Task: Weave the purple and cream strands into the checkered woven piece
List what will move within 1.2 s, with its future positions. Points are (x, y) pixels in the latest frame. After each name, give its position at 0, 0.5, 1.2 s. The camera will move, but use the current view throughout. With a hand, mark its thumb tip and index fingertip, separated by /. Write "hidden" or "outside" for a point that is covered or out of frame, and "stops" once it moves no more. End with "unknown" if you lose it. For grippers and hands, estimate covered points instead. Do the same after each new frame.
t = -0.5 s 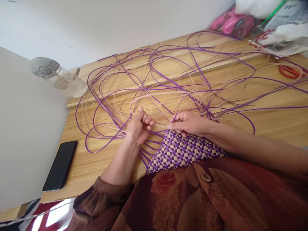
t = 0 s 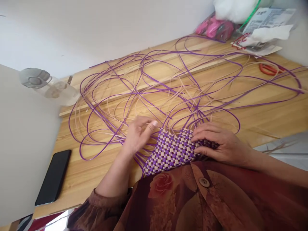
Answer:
purple and cream checkered woven piece: (174, 150) (172, 149) (171, 142)
left hand: (156, 124)/(157, 125) (171, 135)/(163, 128) (169, 123)/(158, 122)
right hand: (198, 149)/(193, 142) (191, 145)/(185, 138) (182, 147)/(177, 127)

